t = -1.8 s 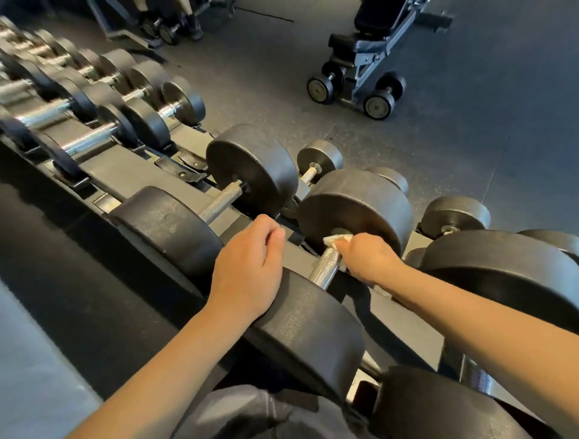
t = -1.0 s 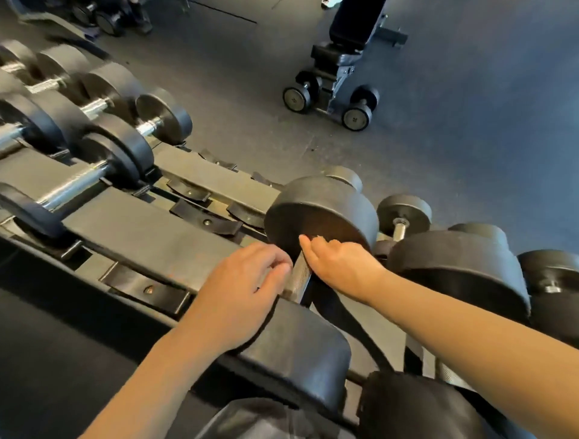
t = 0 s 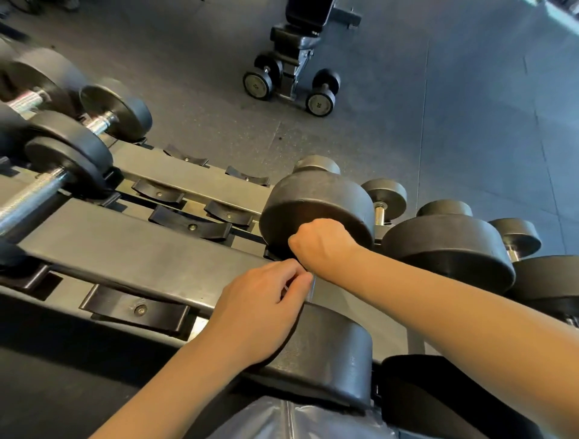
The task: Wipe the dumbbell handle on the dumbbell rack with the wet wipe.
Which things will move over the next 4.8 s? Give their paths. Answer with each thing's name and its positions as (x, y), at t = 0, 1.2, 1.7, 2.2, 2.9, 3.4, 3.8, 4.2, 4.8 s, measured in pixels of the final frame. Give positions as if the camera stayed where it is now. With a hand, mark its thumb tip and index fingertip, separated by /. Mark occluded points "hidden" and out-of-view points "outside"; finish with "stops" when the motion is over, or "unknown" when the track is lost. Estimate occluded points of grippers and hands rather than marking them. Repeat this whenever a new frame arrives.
crumpled white wet wipe: hidden hidden (315, 224) (315, 229) (315, 235) (317, 247) (323, 248) (317, 246) (307, 242)
left hand: (310, 271)/(312, 286) (312, 275)/(308, 293) (270, 276)/(283, 296) (277, 274)/(284, 300) (268, 274)/(274, 301) (270, 278)/(278, 297) (270, 279)/(278, 295) (271, 278)/(279, 293) (272, 278)/(277, 298)
right hand: (300, 240)/(297, 237) (326, 261)/(327, 255) (308, 238)/(300, 229) (276, 238)/(271, 232) (337, 266)/(318, 240) (348, 271)/(338, 259) (332, 273)/(322, 262) (333, 257)/(327, 249) (322, 249)/(323, 249)

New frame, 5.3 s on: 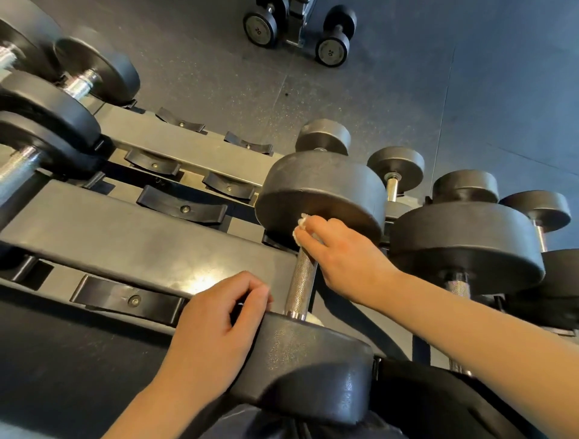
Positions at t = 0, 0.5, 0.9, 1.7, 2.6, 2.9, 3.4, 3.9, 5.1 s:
crumpled white wet wipe: (300, 227) (288, 307) (296, 306) (290, 317) (309, 327) (315, 330) (273, 317) hidden (281, 307)
left hand: (265, 289)/(273, 307) (289, 271)/(294, 282) (277, 273)/(284, 274) (266, 268)/(273, 256) (275, 271)/(282, 267) (268, 273)/(279, 267) (244, 269)/(261, 261) (248, 266)/(262, 263) (255, 268)/(270, 271)
right hand: (323, 273)/(301, 238) (292, 313)/(282, 316) (302, 317)/(290, 324) (275, 302)/(270, 310) (293, 322)/(284, 314) (306, 329)/(299, 327) (263, 303)/(263, 309) (298, 267)/(277, 255) (291, 306)/(282, 306)

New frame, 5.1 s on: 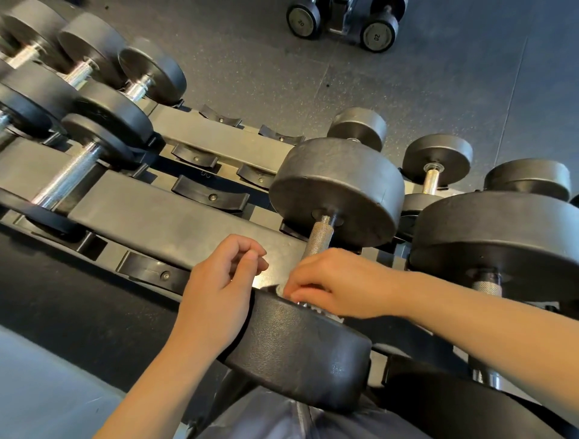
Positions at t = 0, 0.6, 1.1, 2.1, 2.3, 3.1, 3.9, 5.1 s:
crumpled white wet wipe: (282, 291) (281, 288) (303, 263) (317, 219) (313, 219) (300, 263) (327, 267) (315, 297)
left hand: (255, 251)/(268, 255) (263, 252)/(270, 254) (268, 255)/(268, 253) (270, 256)/(270, 255) (269, 256)/(268, 254) (263, 251)/(270, 255) (269, 253)/(274, 261) (275, 254)/(276, 264)
right hand: (291, 291)/(285, 291) (298, 292)/(284, 285) (302, 263)/(296, 263) (325, 230)/(317, 211) (317, 228)/(314, 218) (294, 258)/(293, 263) (313, 264)/(319, 263) (311, 292)/(326, 315)

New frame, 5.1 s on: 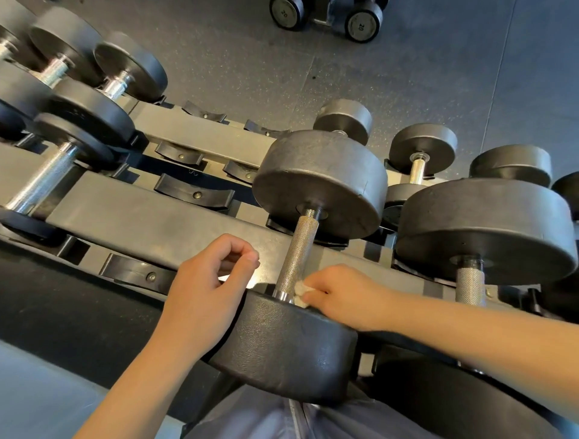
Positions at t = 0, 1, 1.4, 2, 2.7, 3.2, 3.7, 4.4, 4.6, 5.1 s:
crumpled white wet wipe: (301, 291) (303, 298) (291, 292) (271, 283) (284, 285) (304, 225) (305, 222) (311, 223) (312, 264) (320, 244)
left hand: (257, 250)/(259, 260) (258, 244)/(261, 259) (239, 246)/(251, 254) (237, 249)/(245, 260) (235, 250)/(246, 259) (241, 251)/(250, 260) (260, 254)/(265, 262) (263, 257)/(267, 262) (263, 258)/(267, 263) (257, 255)/(264, 261)
right hand: (297, 287)/(312, 308) (300, 295)/(318, 311) (289, 219)/(285, 210) (262, 283)/(283, 289) (275, 292)/(268, 298) (298, 234)/(288, 214) (308, 227)/(302, 211) (314, 227)/(310, 213) (309, 250)/(311, 252) (324, 245)/(312, 244)

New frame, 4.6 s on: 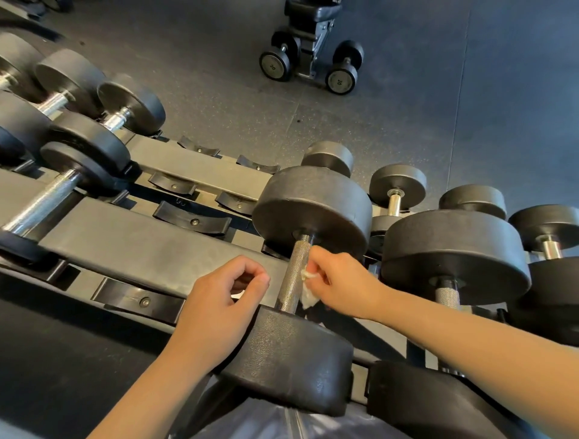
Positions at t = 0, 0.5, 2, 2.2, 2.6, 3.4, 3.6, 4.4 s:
crumpled white wet wipe: (308, 284) (315, 266) (69, 239) (13, 251) (23, 221) (10, 223) (13, 223) (4, 219)
left hand: (268, 275)/(272, 280) (263, 273)/(269, 278) outside outside outside outside outside outside
right hand: (306, 272)/(308, 273) (318, 268)/(308, 266) (57, 243)/(63, 223) (4, 244)/(8, 236) (16, 217)/(20, 207) (15, 230)/(6, 229) (22, 234)/outside (13, 228)/outside

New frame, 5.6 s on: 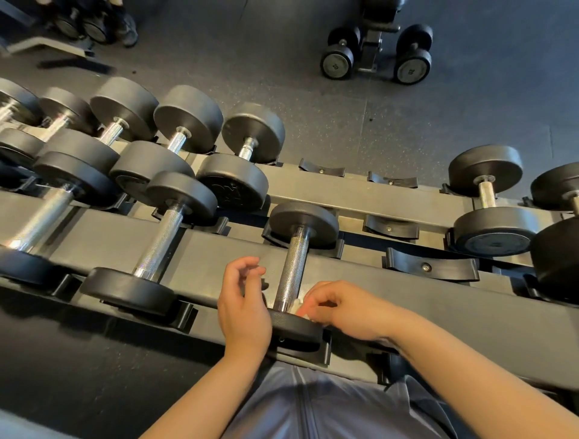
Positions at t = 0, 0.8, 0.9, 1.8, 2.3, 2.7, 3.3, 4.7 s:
crumpled white wet wipe: (298, 308) (302, 320) (301, 317) (290, 312) (284, 309) (282, 291) (293, 234) (296, 232)
left hand: (255, 268)/(262, 259) (242, 272)/(253, 263) (240, 270)/(252, 261) (222, 271)/(237, 259) (227, 267)/(238, 258) (250, 265)/(261, 263) (258, 261)/(262, 250) (277, 263)/(285, 266)
right hand: (302, 311)/(295, 319) (309, 316)/(290, 323) (306, 316)/(290, 321) (285, 300)/(290, 307) (291, 308)/(271, 314) (296, 308)/(281, 292) (306, 256)/(297, 239) (306, 243)/(310, 239)

